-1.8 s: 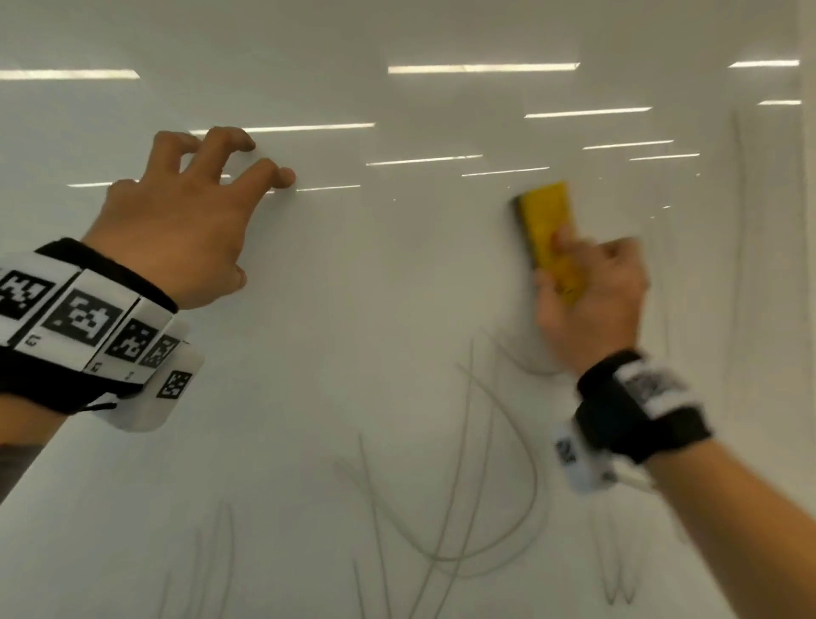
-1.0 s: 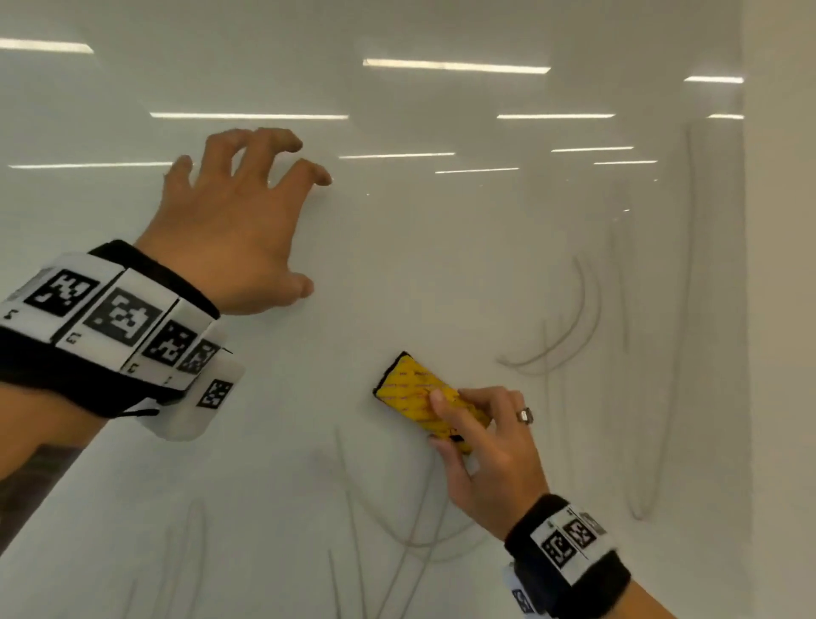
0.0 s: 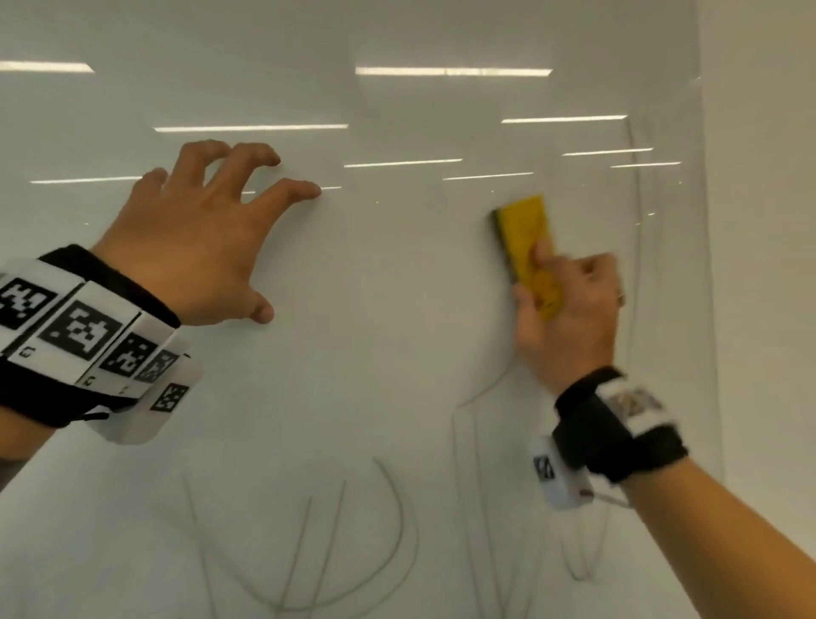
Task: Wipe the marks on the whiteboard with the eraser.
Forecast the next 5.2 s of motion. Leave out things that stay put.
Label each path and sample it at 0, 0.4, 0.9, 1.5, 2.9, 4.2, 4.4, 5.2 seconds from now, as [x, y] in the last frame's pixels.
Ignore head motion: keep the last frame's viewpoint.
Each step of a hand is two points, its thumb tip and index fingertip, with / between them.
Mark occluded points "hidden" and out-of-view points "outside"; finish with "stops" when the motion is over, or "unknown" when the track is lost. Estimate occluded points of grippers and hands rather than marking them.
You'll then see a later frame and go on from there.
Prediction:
yellow whiteboard eraser: [529, 253] [566, 172] [480, 193] [536, 139] [664, 232] [536, 427] [660, 351] [532, 489]
right hand: [519, 289]/[537, 251] [545, 203]/[572, 170] [481, 225]/[494, 185] [533, 179]/[543, 141] [643, 256]/[668, 234] [539, 463]/[549, 423] [640, 373]/[666, 348] [541, 528]/[544, 484]

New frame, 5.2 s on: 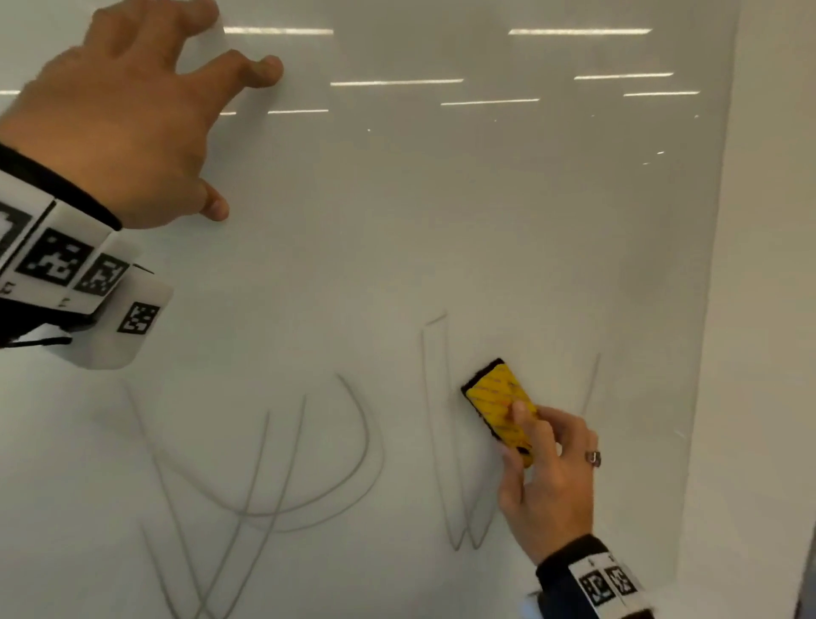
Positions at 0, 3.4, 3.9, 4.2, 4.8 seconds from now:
yellow whiteboard eraser: [504, 410] [480, 580] [459, 318] [425, 571] [385, 561]
left hand: [200, 218]/[260, 66] [226, 224]/[155, 191] [228, 209]/[158, 177] [228, 204]/[152, 174] [220, 208]/[208, 113]
right hand: [510, 446]/[516, 405] [511, 605]/[478, 557] [479, 344]/[468, 299] [459, 558]/[422, 547] [429, 571]/[392, 539]

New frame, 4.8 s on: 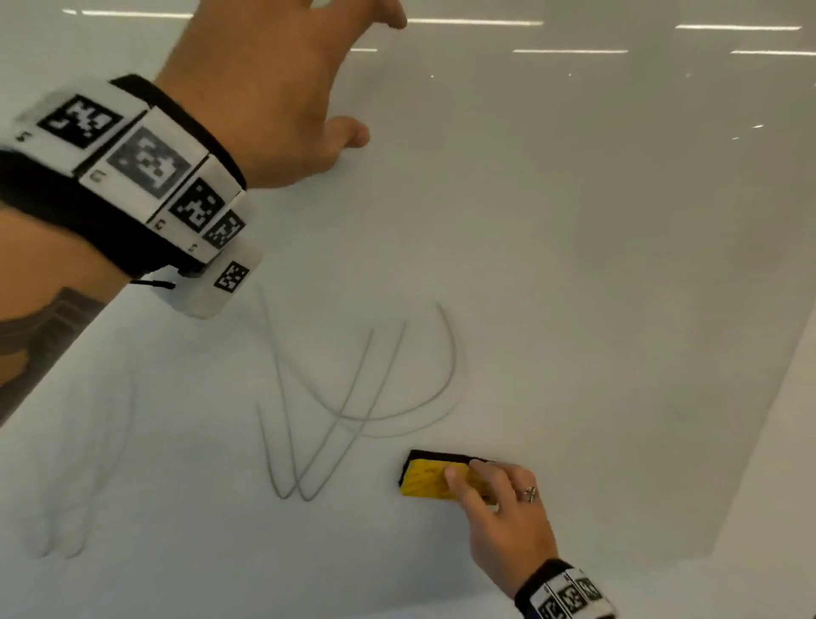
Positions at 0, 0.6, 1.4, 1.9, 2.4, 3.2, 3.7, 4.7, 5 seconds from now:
yellow whiteboard eraser: [447, 477] [360, 510] [399, 363] [312, 510] [262, 486] [196, 475] [207, 427] [150, 315] [73, 505]
left hand: [367, 125]/[370, 25] [93, 157]/[83, 39] [79, 211]/[77, 39] [80, 210]/[73, 42] [84, 209]/[76, 48] [84, 204]/[67, 42] [73, 210]/[50, 40] outside outside
right hand: [485, 493]/[457, 460] [395, 514]/[360, 497] [433, 386]/[406, 348] [344, 505]/[313, 494] [310, 494]/[260, 475] [243, 475]/[189, 464] [250, 435]/[197, 407] [182, 356]/[147, 312] [111, 506]/[74, 491]

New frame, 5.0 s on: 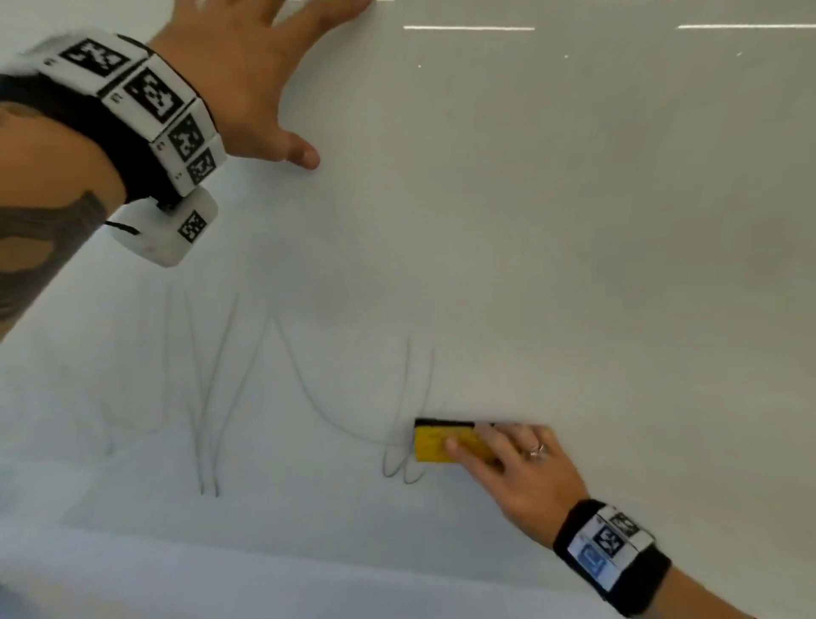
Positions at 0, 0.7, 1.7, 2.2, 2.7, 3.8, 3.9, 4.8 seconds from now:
yellow whiteboard eraser: [459, 442] [419, 326] [299, 429] [264, 460] [232, 488] [162, 281] [166, 402] [141, 480]
left hand: [310, 159]/outside [314, 140]/[235, 110] [309, 163]/[325, 19] unknown
right hand: [493, 449]/[457, 429] [457, 347]/[420, 317] [321, 434]/[295, 419] unknown

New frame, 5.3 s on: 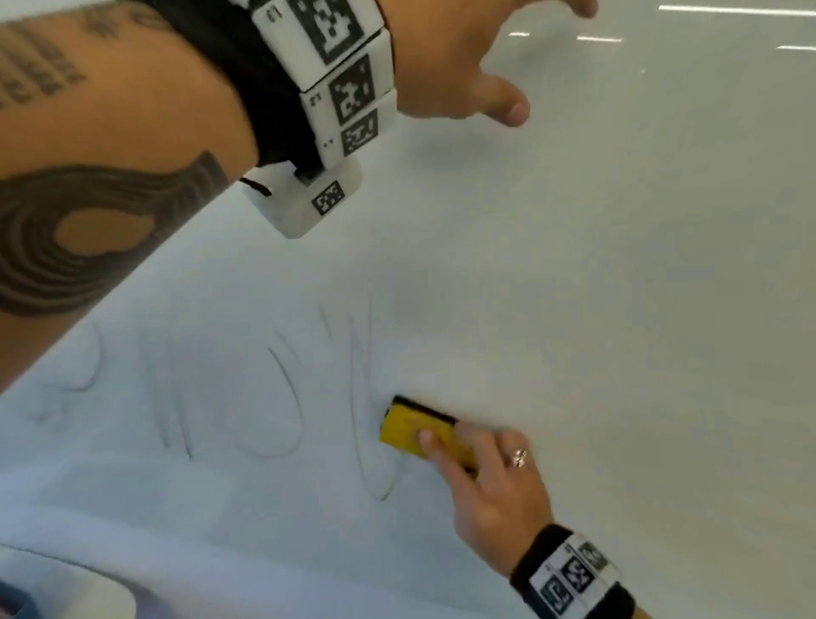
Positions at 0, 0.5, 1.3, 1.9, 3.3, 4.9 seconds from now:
yellow whiteboard eraser: [431, 435] [439, 244] [334, 424] [305, 405] [221, 471] [87, 242]
right hand: [466, 453]/[437, 427] [459, 284]/[444, 235] [365, 443]/[336, 416] [329, 427]/[307, 397] [240, 477]/[227, 464] [105, 276]/[83, 232]

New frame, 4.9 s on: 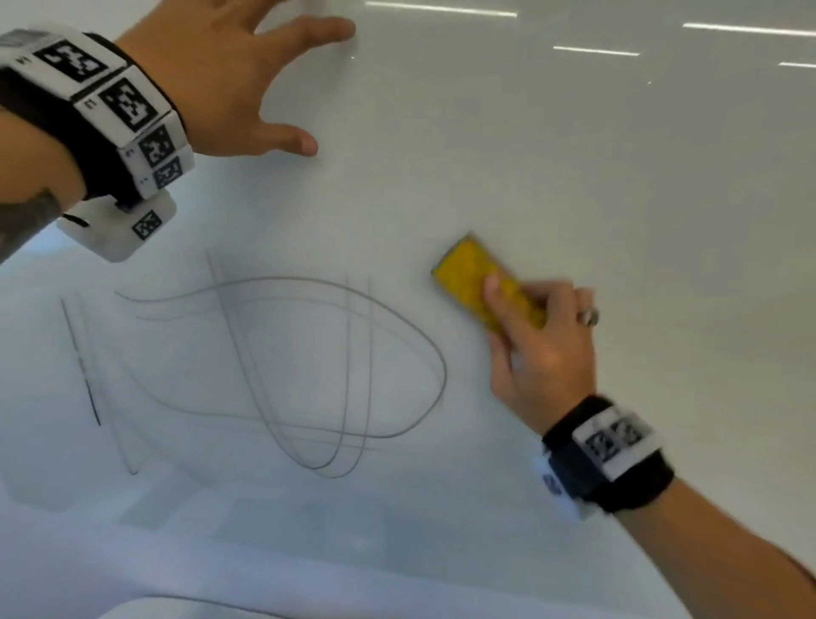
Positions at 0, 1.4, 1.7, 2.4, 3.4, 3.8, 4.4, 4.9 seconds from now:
yellow whiteboard eraser: [487, 288] hidden [381, 264] [343, 264] [281, 491] [223, 232] [203, 251] [191, 264]

